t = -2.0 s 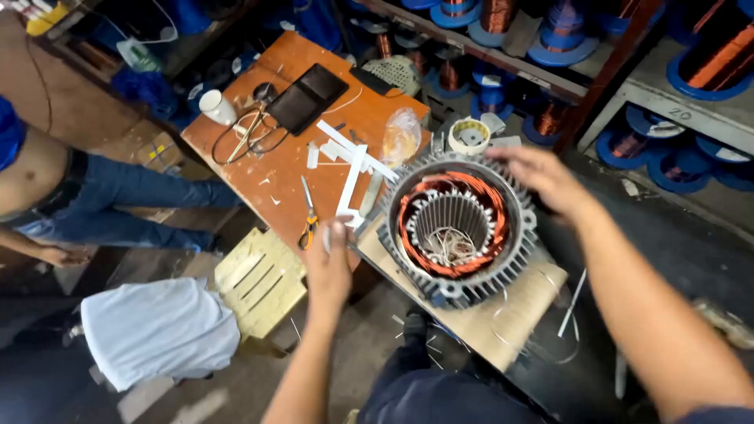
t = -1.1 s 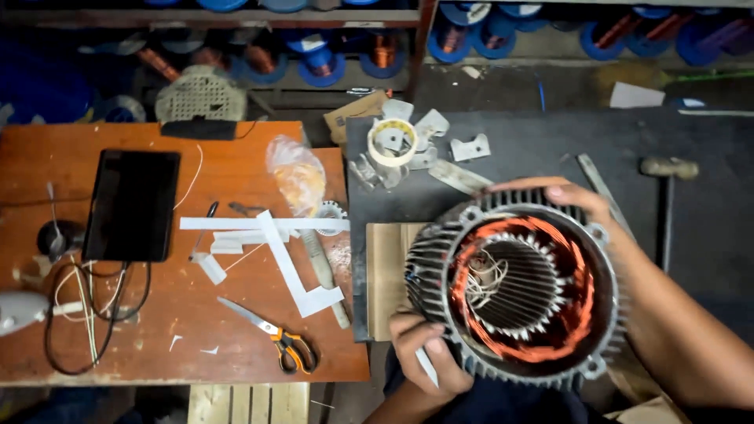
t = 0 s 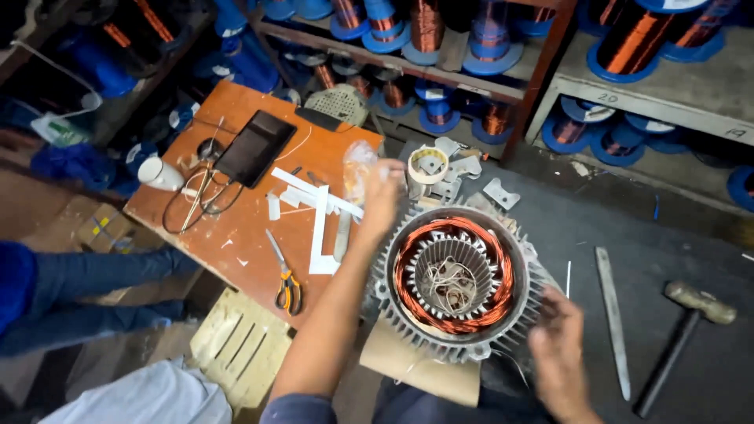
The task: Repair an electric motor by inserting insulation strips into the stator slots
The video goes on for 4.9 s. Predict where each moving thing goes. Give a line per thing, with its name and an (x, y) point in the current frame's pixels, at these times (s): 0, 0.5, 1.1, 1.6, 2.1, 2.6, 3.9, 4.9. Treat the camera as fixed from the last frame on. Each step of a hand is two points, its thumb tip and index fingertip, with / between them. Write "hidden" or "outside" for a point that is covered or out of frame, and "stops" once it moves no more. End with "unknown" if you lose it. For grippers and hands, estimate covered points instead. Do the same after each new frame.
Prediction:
finned motor stator with copper windings: (456, 280) (444, 287) (444, 287) (440, 278) (443, 276) (436, 276) (432, 284) (450, 286)
stack of white insulation papers: (349, 238) (368, 283) (356, 234) (393, 247) (407, 259) (405, 260) (408, 260) (431, 261)
left hand: (398, 173)/(404, 167) (378, 268)/(390, 252) (385, 231)/(378, 232) (389, 248)/(397, 229) (389, 263)/(408, 231) (387, 257)/(398, 239) (399, 235)/(402, 234) (406, 250)/(414, 234)
right hand: (537, 333)/(548, 293) (442, 303)/(443, 269) (478, 247)/(479, 238) (478, 256)/(480, 255) (469, 243)/(462, 248) (436, 231)/(432, 224) (439, 225)/(440, 230) (435, 227)/(438, 226)

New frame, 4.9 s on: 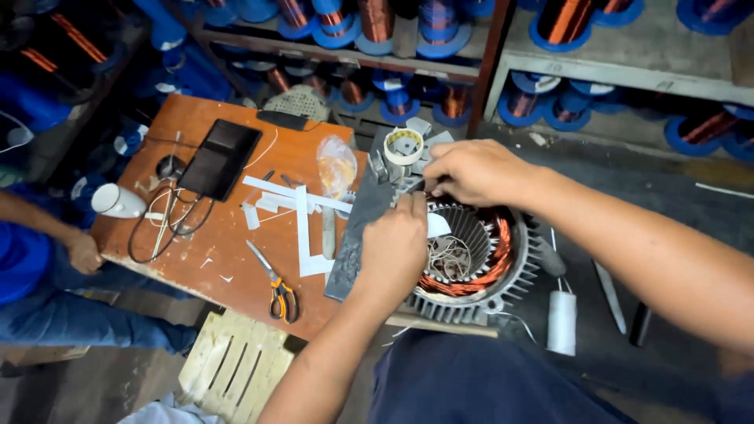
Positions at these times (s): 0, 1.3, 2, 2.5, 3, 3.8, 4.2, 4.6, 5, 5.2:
finned motor stator with copper windings: (462, 245) (470, 239) (472, 239) (460, 238) (460, 240) (453, 226) (455, 233) (460, 230) (467, 247) (467, 247)
stack of white insulation papers: (438, 225) (443, 212) (454, 214) (458, 225) (458, 228) (341, 214) (355, 202) (367, 200) (340, 226) (345, 290)
left hand: (413, 218)/(416, 202) (419, 211)/(416, 191) (428, 211)/(432, 188) (437, 215)/(441, 182) (437, 222)/(437, 188) (355, 198)/(366, 195) (367, 191)/(386, 190) (382, 186)/(395, 188) (349, 217)/(379, 214) (345, 271)/(371, 254)
right hand: (435, 191)/(438, 191) (445, 187)/(453, 187) (461, 192)/(447, 188) (467, 172)/(456, 168) (455, 194)/(442, 177) (463, 170)/(454, 166) (468, 189)/(467, 162) (462, 187)/(462, 163) (502, 140)/(493, 134) (552, 136)/(545, 121)

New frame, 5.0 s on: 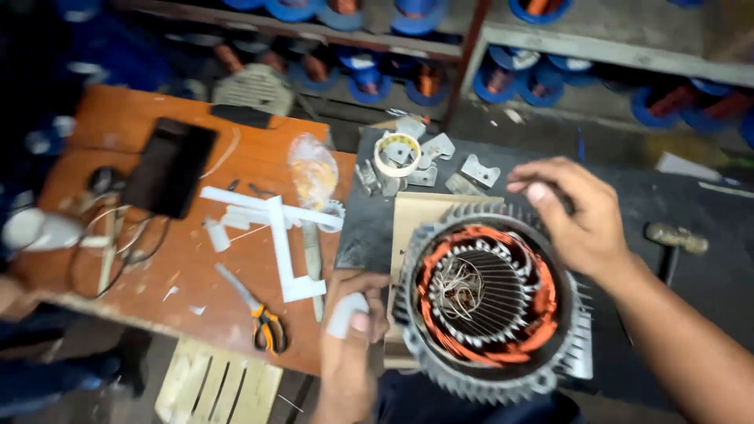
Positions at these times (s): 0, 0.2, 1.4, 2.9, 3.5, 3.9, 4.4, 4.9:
finned motor stator with copper windings: (488, 299) (488, 299) (480, 305) (484, 299) (484, 291) (479, 282) (486, 292) (486, 282)
stack of white insulation papers: (348, 316) (362, 398) (405, 417) (385, 313) (453, 282) (457, 275) (447, 306) (479, 310)
left hand: (362, 313)/(390, 283) (363, 383)/(385, 335) (413, 403)/(416, 383) (398, 302)/(395, 291) (427, 278)/(436, 265) (433, 268)/(436, 261) (422, 306)/(430, 286) (446, 309)/(426, 290)
right hand: (533, 185)/(518, 174) (594, 182)/(582, 161) (505, 269)/(511, 265) (446, 257)/(434, 260) (463, 253)/(454, 244) (454, 245)/(452, 241) (450, 266)/(446, 260) (439, 257)/(435, 256)

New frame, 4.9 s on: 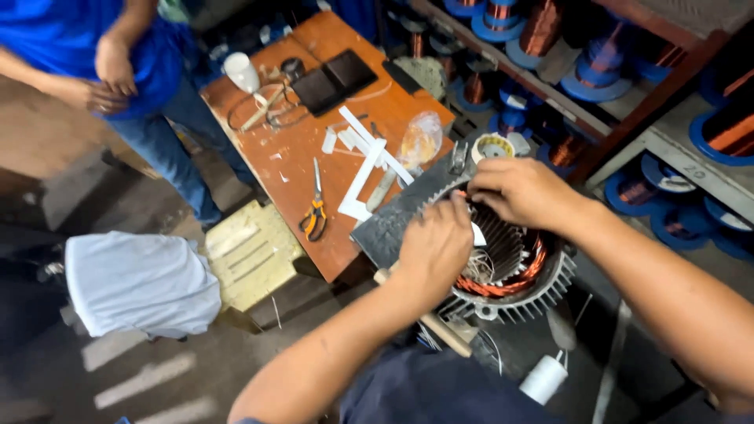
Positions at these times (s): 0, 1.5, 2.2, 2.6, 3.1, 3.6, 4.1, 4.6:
finned motor stator with copper windings: (497, 247) (493, 244) (495, 250) (493, 250) (494, 257) (500, 255) (491, 244) (486, 266)
stack of white insulation papers: (478, 236) (482, 233) (481, 231) (485, 232) (463, 222) (444, 222) (369, 260) (370, 207)
left hand: (457, 217)/(453, 198) (460, 219)/(454, 209) (458, 223)/(449, 207) (458, 218)/(451, 212) (439, 221)/(448, 200) (432, 237)/(448, 213) (380, 248)/(396, 245) (384, 203)/(396, 200)
right hand: (476, 197)/(474, 193) (463, 200)/(465, 202) (493, 185)/(497, 180) (465, 195)/(466, 193) (472, 194)/(475, 191) (466, 193)/(459, 186) (558, 185)/(531, 183) (551, 201)/(527, 198)

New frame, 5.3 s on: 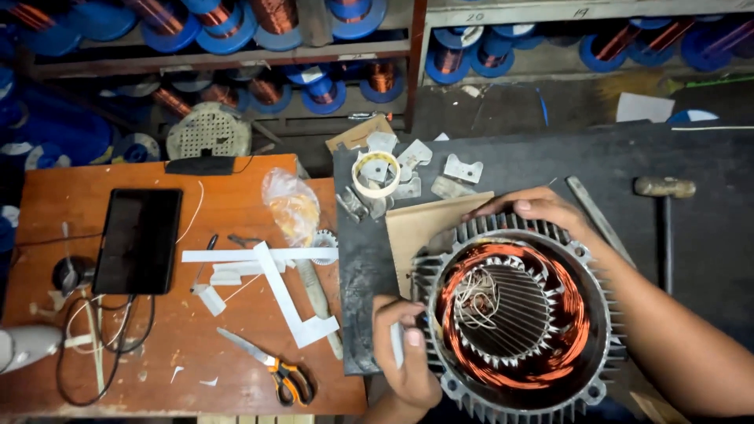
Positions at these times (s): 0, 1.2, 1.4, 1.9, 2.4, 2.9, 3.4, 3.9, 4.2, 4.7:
finned motor stator with copper windings: (514, 316) (525, 309) (525, 309) (525, 309) (525, 305) (530, 306) (534, 311) (534, 315) (537, 315) (523, 307)
stack of white insulation papers: (397, 344) (388, 210) (439, 265) (390, 285) (470, 281) (476, 289) (473, 293) (469, 292) (473, 290) (511, 267)
left hand: (413, 333)/(423, 312) (395, 201)/(415, 158) (461, 259)/(467, 207) (422, 267)/(438, 242) (450, 295)/(465, 259) (457, 303)/(474, 271) (460, 307)/(477, 277) (462, 299)/(476, 273) (464, 298)/(479, 274) (488, 249)/(506, 244)
right hand: (513, 211)/(478, 216) (651, 247)/(659, 222) (573, 267)/(569, 230) (585, 249)/(582, 239) (556, 274)/(567, 274) (540, 255)/(540, 260) (528, 251)/(529, 242) (514, 253)/(518, 259) (508, 247)/(502, 254) (531, 253)/(525, 249)

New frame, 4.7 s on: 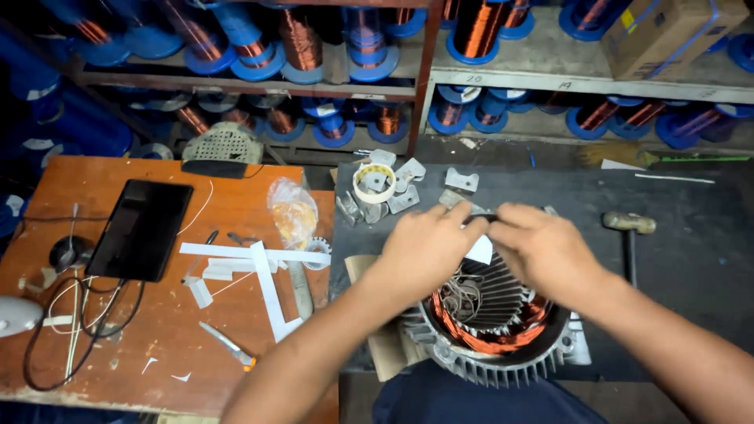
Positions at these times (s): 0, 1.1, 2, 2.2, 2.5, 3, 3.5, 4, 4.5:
stack of white insulation papers: (479, 250) (466, 254) (479, 252) (477, 255) (456, 261) (479, 271) (476, 269) (475, 262) (482, 269)
left hand: (460, 232)/(476, 230) (452, 236)/(462, 229) (460, 237)/(466, 237) (457, 238)/(456, 236) (437, 249)/(439, 246) (452, 259)/(451, 239) (450, 261)/(451, 237) (451, 258)/(447, 239) (453, 265)/(452, 238)
right hand: (500, 245)/(495, 241) (482, 246)/(482, 239) (491, 241)/(487, 235) (485, 237)/(485, 238) (480, 235)/(474, 235) (476, 234)/(470, 231) (472, 232)/(466, 232) (460, 234)/(456, 234) (485, 231)/(472, 228)

